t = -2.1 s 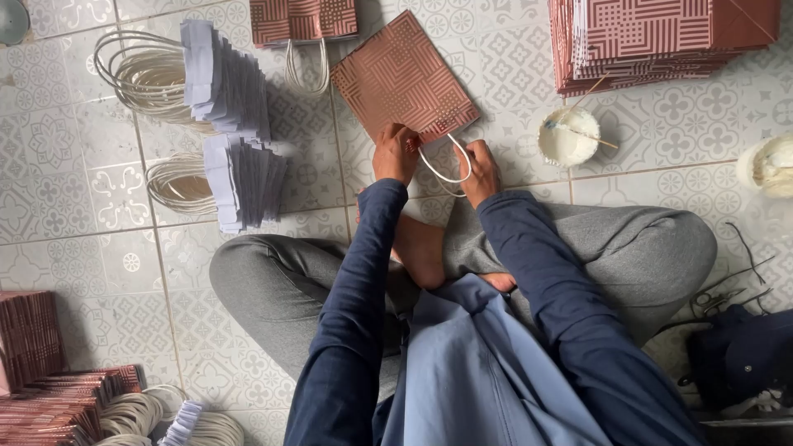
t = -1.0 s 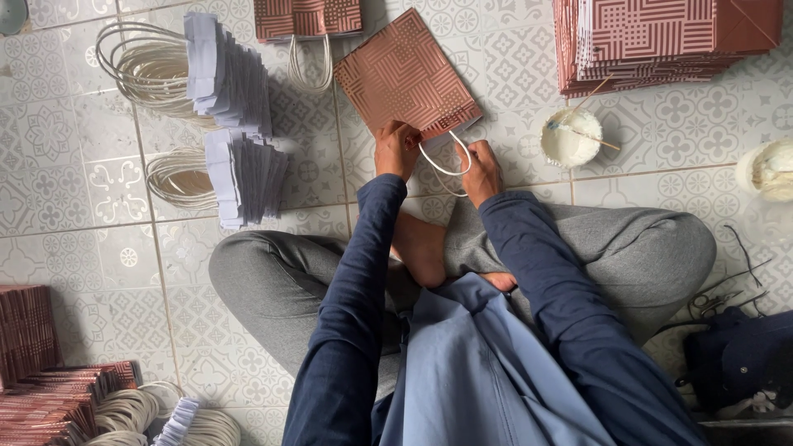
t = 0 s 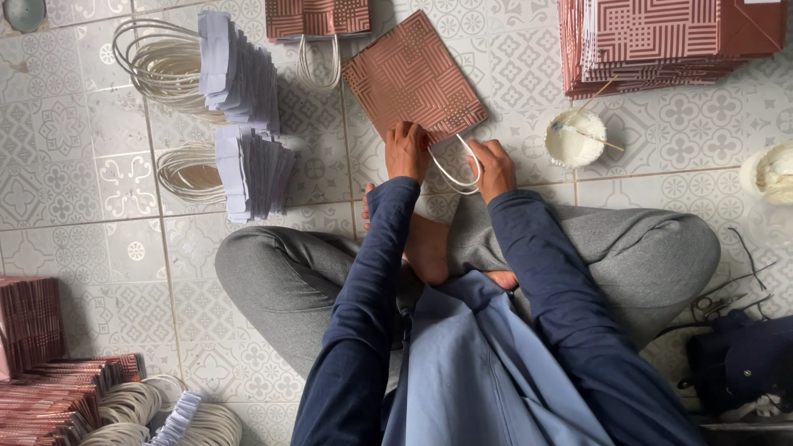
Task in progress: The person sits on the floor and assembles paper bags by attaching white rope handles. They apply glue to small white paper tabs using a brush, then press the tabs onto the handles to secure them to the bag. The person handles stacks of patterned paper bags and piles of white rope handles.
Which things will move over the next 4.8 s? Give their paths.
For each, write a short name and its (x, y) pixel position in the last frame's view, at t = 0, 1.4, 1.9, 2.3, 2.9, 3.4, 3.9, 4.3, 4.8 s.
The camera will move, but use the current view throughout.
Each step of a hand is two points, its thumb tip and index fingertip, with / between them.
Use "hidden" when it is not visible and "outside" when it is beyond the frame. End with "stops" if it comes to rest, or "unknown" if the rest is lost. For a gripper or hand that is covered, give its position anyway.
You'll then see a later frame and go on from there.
copper patterned paper bag with white handles: (415, 82) (415, 82) (415, 82) (415, 82) (415, 82) (412, 86) (428, 90) (407, 8) outside
left hand: (421, 153)/(420, 138) (428, 170)/(429, 141) (442, 177)/(424, 141) (444, 135)/(420, 105) (445, 130)/(426, 99) (407, 151)/(380, 136) (401, 157)/(377, 131) (360, 72)/(337, 48) (345, 49)/(326, 14)
right hand: (467, 155)/(466, 142) (435, 148)/(427, 123) (434, 151)/(427, 123) (425, 123)/(418, 87) (420, 126)/(412, 91) (480, 83)/(484, 64) (489, 109)/(492, 90) (462, 23)/(472, 3) outside

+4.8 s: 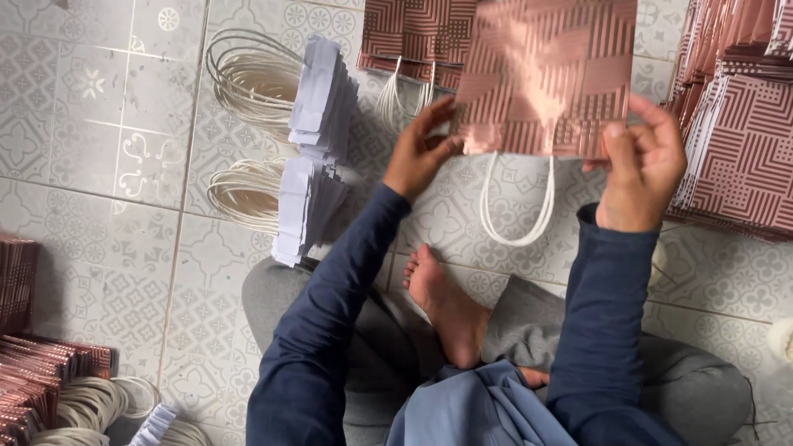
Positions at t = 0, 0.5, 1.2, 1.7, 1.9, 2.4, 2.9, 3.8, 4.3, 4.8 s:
copper patterned paper bag with white handles: (545, 74) (431, 7) (424, 28) (426, 56) stops
copper patterned paper bag with barcode: (751, 155) (751, 155) (751, 155) (751, 155) (751, 155) (741, 164) outside (468, 174) stops
left hand: (463, 141)/(452, 97) (409, 6)/outside (391, 47)/(370, 33) (605, 82)/(601, 23) (700, 182)/(728, 130) (707, 221)/(722, 184) (754, 209)/(760, 169) (437, 226)/(412, 202) (238, 231)/(217, 220) (234, 227)/(207, 210)
right hand: (612, 125)/(630, 102) (468, 33)/(478, 25) (462, 70)/(477, 50) (710, 162)/(736, 132) outside outside outside (461, 207)/(471, 172) (383, 217)/(381, 191) (296, 215)/(309, 168)

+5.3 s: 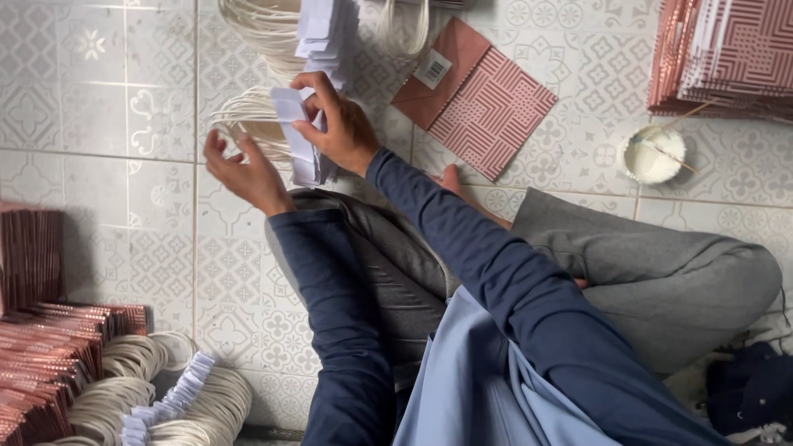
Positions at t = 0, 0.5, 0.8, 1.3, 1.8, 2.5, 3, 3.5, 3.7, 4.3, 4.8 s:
white rope handle with paper tab: (275, 130) (461, 134) (537, 155) (544, 163) (545, 179) (547, 173) (550, 162) (559, 170) (561, 170) (606, 154) (529, 164)
white rope handle with paper tab: (275, 133) (461, 136) (535, 157) (540, 165) (541, 181) (543, 175) (544, 166) (554, 174) (557, 173) (519, 245) (522, 257)
left hand: (238, 136)/(212, 130) (392, 117)/(406, 109) (534, 173)/(517, 168) (543, 190)/(549, 202) (531, 185)/(527, 173) (556, 207)/(551, 195) (544, 201)/(540, 192) (543, 197)/(531, 184) (544, 196)/(530, 185) (526, 209)/(542, 220) (542, 180)/(547, 162)
right hand: (296, 124)/(297, 89) (498, 123)/(524, 91) (577, 158)/(607, 137) (597, 160)/(607, 162) (603, 162)/(615, 152) (575, 172)/(591, 168) (574, 170)/(595, 147) (591, 166)/(581, 155) (596, 170)/(585, 155) (619, 163)/(628, 164) (612, 183)/(627, 159)

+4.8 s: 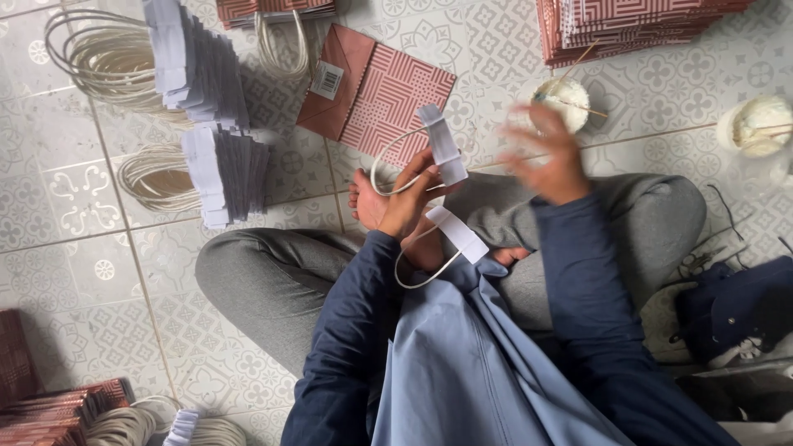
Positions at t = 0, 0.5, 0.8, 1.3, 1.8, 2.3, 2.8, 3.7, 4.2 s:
thin glue brush: (576, 107) (573, 106) (573, 103) (572, 94) (580, 89) (484, 149) (463, 177) (465, 159) (570, 111)
right hand: (497, 155)/(502, 128) (590, 120)/(597, 105) (598, 120)/(598, 107) (578, 93)/(577, 84) (592, 90)/(594, 81) (499, 142)/(504, 136) (465, 187)/(460, 194) (478, 173)/(472, 176) (579, 111)/(578, 105)

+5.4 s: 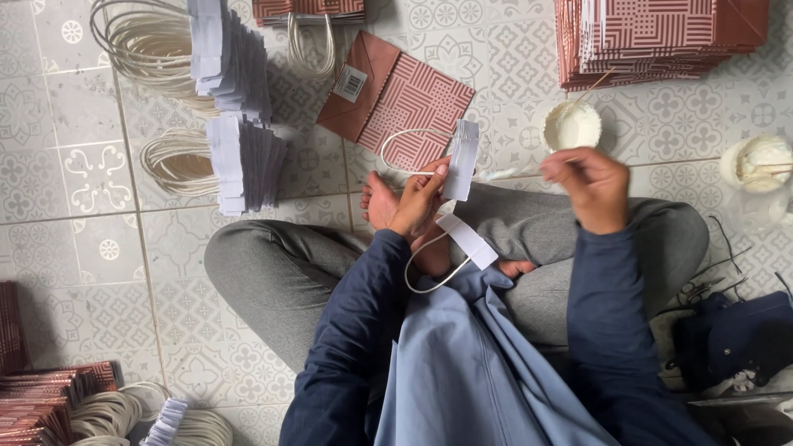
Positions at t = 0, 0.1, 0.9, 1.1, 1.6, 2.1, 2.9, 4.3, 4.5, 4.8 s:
white rope handle with paper tab: (440, 156) (440, 156) (441, 159) (441, 159) (446, 161) (446, 163) (484, 90) (504, 87) stops
white rope handle with paper tab: (451, 253) (451, 253) (451, 253) (451, 253) (451, 253) (451, 253) (451, 253) (455, 237) (461, 204) (460, 192)
thin glue brush: (518, 172) (499, 184) (481, 189) (501, 150) (509, 140) (530, 120) (593, 124) (619, 110) (620, 108) (606, 116)
left hand: (444, 167)/(454, 156) (444, 167)/(454, 157) (444, 169)/(453, 161) (444, 170)/(454, 162) (448, 171)/(457, 164) (451, 172)/(461, 166) (503, 92)/(471, 95) (442, 223)/(445, 217) (454, 193)/(448, 194) (451, 183)/(450, 189)
right hand: (545, 160)/(547, 155) (522, 172)/(524, 167) (487, 182)/(484, 183) (515, 151)/(514, 149) (523, 139)/(519, 138) (545, 115)/(547, 115) (599, 116)/(599, 113) (649, 108)/(644, 105) (649, 106)/(645, 105) (632, 111)/(625, 107)

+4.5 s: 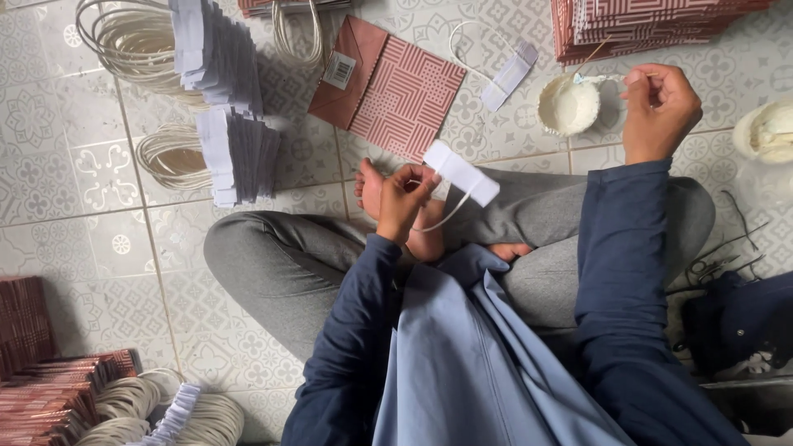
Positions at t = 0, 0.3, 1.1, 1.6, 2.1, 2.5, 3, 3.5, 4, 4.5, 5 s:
white rope handle with paper tab: (450, 187) (450, 175) (434, 157) (433, 156) (432, 154) (436, 153) (429, 154) (432, 153) (429, 154) stops
thin glue brush: (608, 78) (595, 87) (427, 143) (434, 146) (437, 138) (408, 161) (456, 130) (414, 161) (469, 123) (442, 143) (453, 141)
left hand: (438, 175)/(433, 177) (437, 166)/(437, 172) (417, 158)/(416, 145) (416, 158)/(416, 146) (413, 157)/(411, 142) (420, 162)/(417, 147) (410, 158)/(409, 143) (413, 157)/(412, 147) (409, 157)/(410, 148) (402, 158)/(404, 150) (404, 159)/(405, 153)
right hand: (639, 74)/(635, 73) (622, 80)/(614, 77) (436, 138)/(434, 136) (436, 143)/(431, 143) (452, 136)/(449, 134) (412, 158)/(402, 161) (471, 129)/(465, 126) (416, 167)/(406, 174) (489, 123)/(485, 121) (455, 157)/(445, 164) (457, 155)/(456, 153)

